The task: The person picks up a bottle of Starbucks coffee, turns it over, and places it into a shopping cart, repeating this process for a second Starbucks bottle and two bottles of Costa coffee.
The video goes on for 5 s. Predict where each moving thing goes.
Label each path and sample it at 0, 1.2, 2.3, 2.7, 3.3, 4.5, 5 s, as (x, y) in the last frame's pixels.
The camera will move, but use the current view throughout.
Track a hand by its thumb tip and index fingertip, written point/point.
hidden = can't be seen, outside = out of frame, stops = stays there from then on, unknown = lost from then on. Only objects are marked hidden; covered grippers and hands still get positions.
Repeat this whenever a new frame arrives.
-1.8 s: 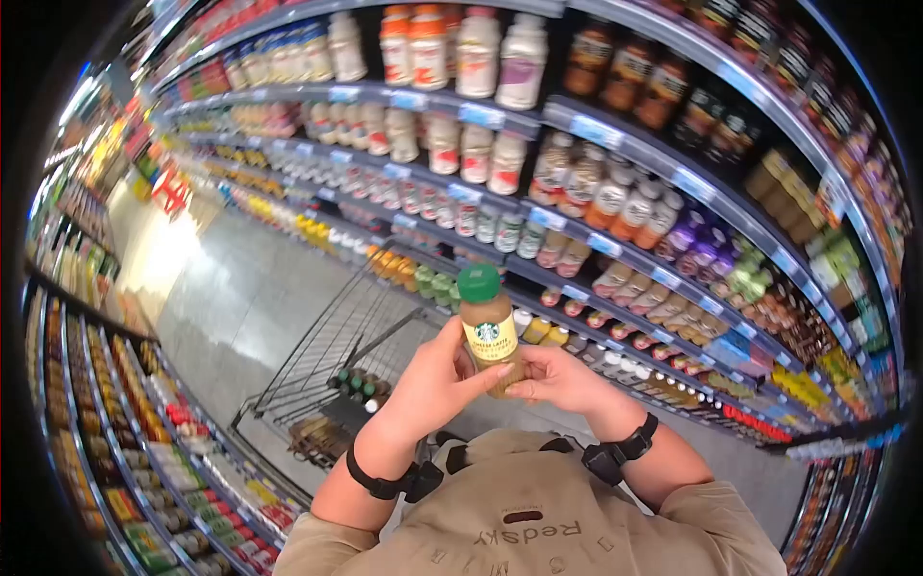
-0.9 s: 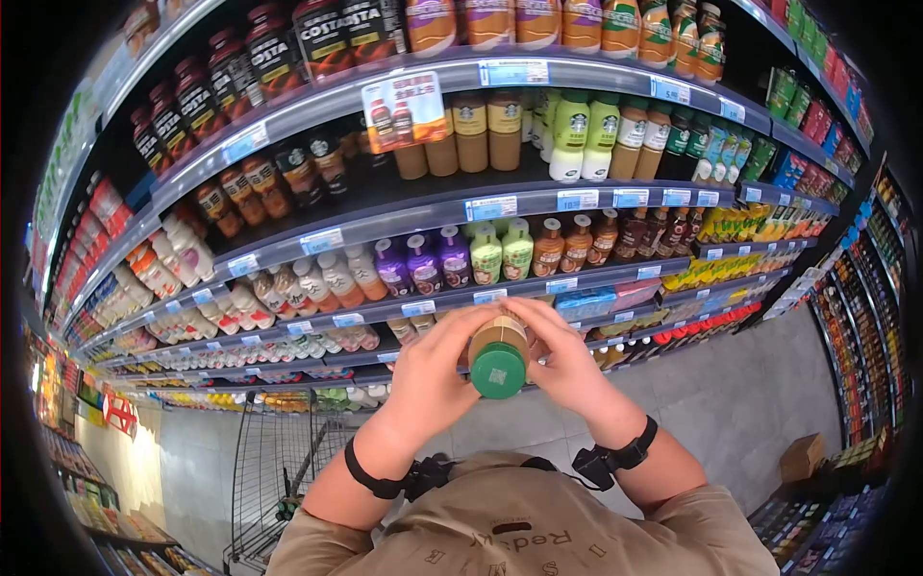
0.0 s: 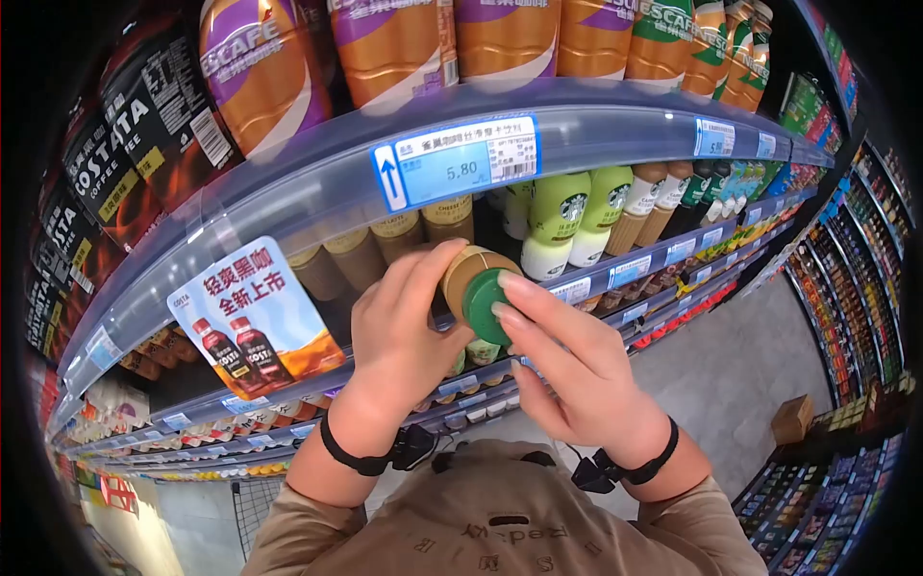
green-capped Starbucks latte bottle: (480, 288) (465, 250) stops
left hand: (476, 310)/(461, 246) (486, 284)/(433, 249) outside outside outside (321, 574)/outside (322, 569)/(318, 573)
right hand: (525, 356)/(496, 314) (516, 294)/(483, 188) (358, 481)/(353, 495) outside outside (320, 574)/(318, 567) (326, 570)/(321, 564)

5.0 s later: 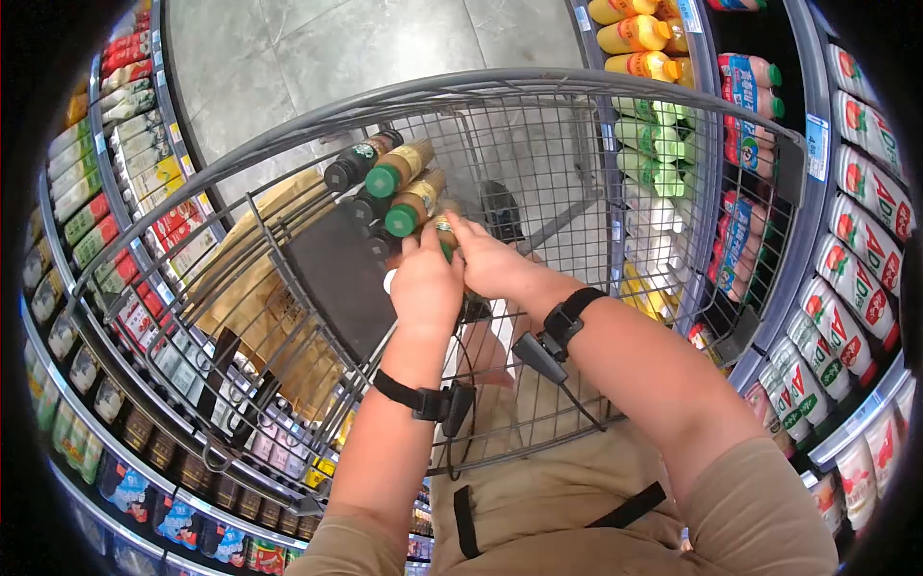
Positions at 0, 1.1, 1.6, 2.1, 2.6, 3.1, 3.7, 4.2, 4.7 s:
green-capped Starbucks latte bottle: (443, 235) outside outside outside outside outside outside outside outside
left hand: (455, 256)/(428, 224) outside outside outside outside outside outside outside outside
right hand: (452, 256)/(449, 208) outside/(490, 563) outside outside outside outside outside outside outside

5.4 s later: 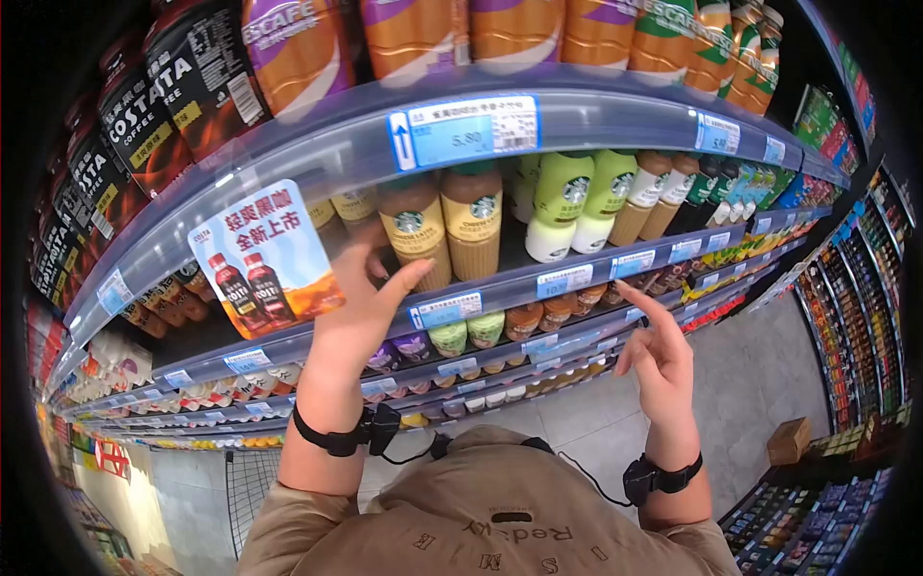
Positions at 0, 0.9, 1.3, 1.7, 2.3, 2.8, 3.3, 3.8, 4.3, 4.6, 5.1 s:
green-capped Starbucks latte bottle: hidden hidden hidden (294, 552) (294, 552) (294, 552) (293, 549) (304, 542) (291, 544) (272, 561) outside
left hand: (420, 267)/(387, 229) (292, 473)/(281, 462) outside outside outside (288, 562)/(286, 565) (292, 550)/(289, 555) (293, 541)/(292, 548) (274, 549)/(273, 550) (260, 573)/(259, 572) outside
right hand: (633, 354)/(627, 294) (558, 420)/(532, 400) (411, 488)/(386, 481) (277, 575)/(268, 575) (268, 565)/(265, 567) (280, 541)/(280, 543) (305, 542)/(298, 538) (312, 542)/(300, 537) (299, 538)/(290, 534) (277, 554)/(270, 549) outside

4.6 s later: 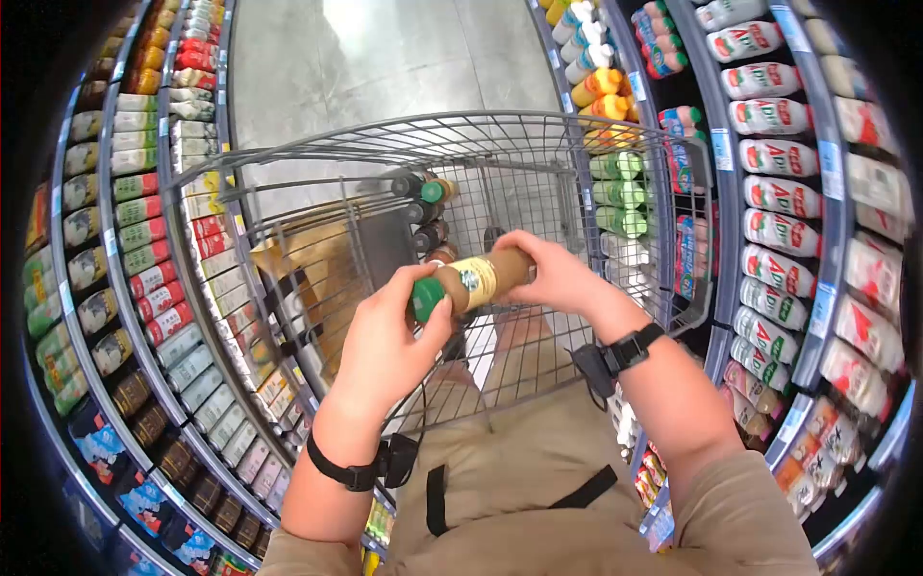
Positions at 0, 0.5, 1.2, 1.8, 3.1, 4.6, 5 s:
green-capped Starbucks latte bottle: (473, 281) (427, 559) outside outside outside hidden outside
left hand: (444, 305)/(434, 273) outside outside outside outside outside outside
right hand: (501, 297)/(493, 249) outside/(473, 534) outside outside outside unknown

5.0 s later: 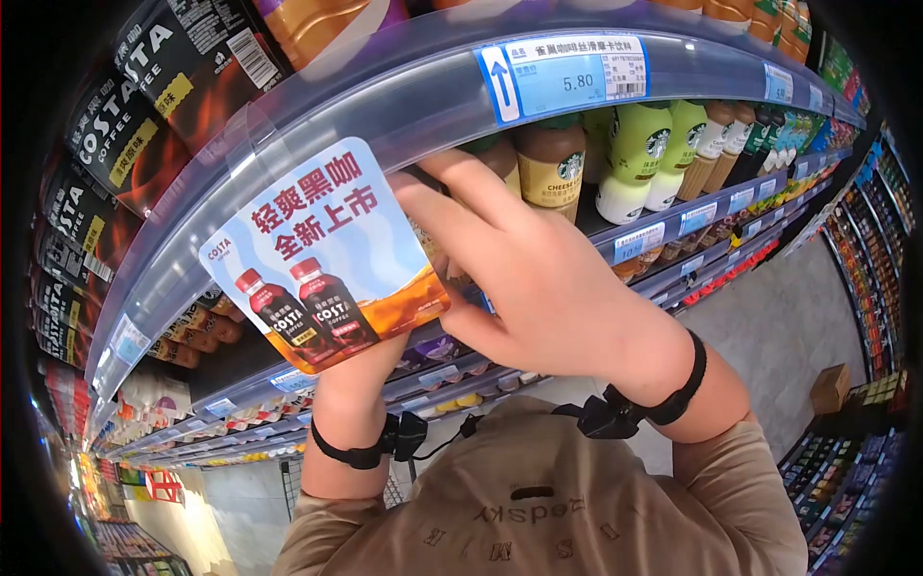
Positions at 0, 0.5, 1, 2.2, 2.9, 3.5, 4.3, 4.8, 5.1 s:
green-capped Starbucks latte bottle: (430, 248) (437, 230) (435, 243) stops
left hand: (418, 273)/(401, 216) (444, 261)/(407, 213) (372, 317)/(339, 294) outside outside outside (352, 550)/(347, 553) (340, 552)/(331, 552) (330, 561)/(322, 562)
right hand: (460, 289)/(397, 189) (520, 300)/(455, 187) (677, 368)/(659, 340) (499, 532)/(477, 526) outside (332, 570)/(333, 570) (366, 539)/(355, 538) (361, 542)/(351, 539) (353, 558)/(347, 551)

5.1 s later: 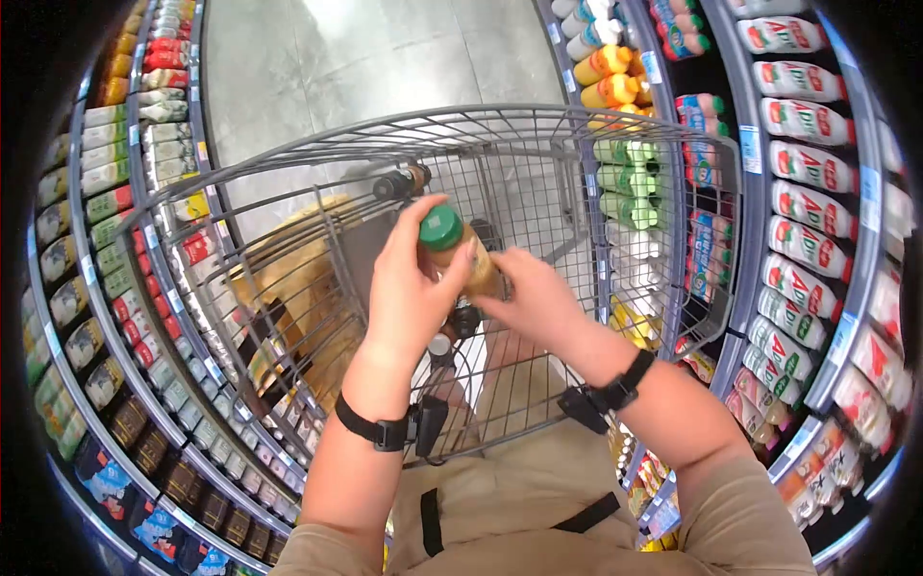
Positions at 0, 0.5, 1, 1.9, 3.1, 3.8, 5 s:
green-capped Starbucks latte bottle: (461, 252) (416, 548) outside outside outside outside hidden
left hand: (464, 249)/(443, 199) (449, 571)/(370, 505) outside outside outside outside outside
right hand: (479, 301)/(486, 262) outside/(455, 541) outside outside outside outside outside

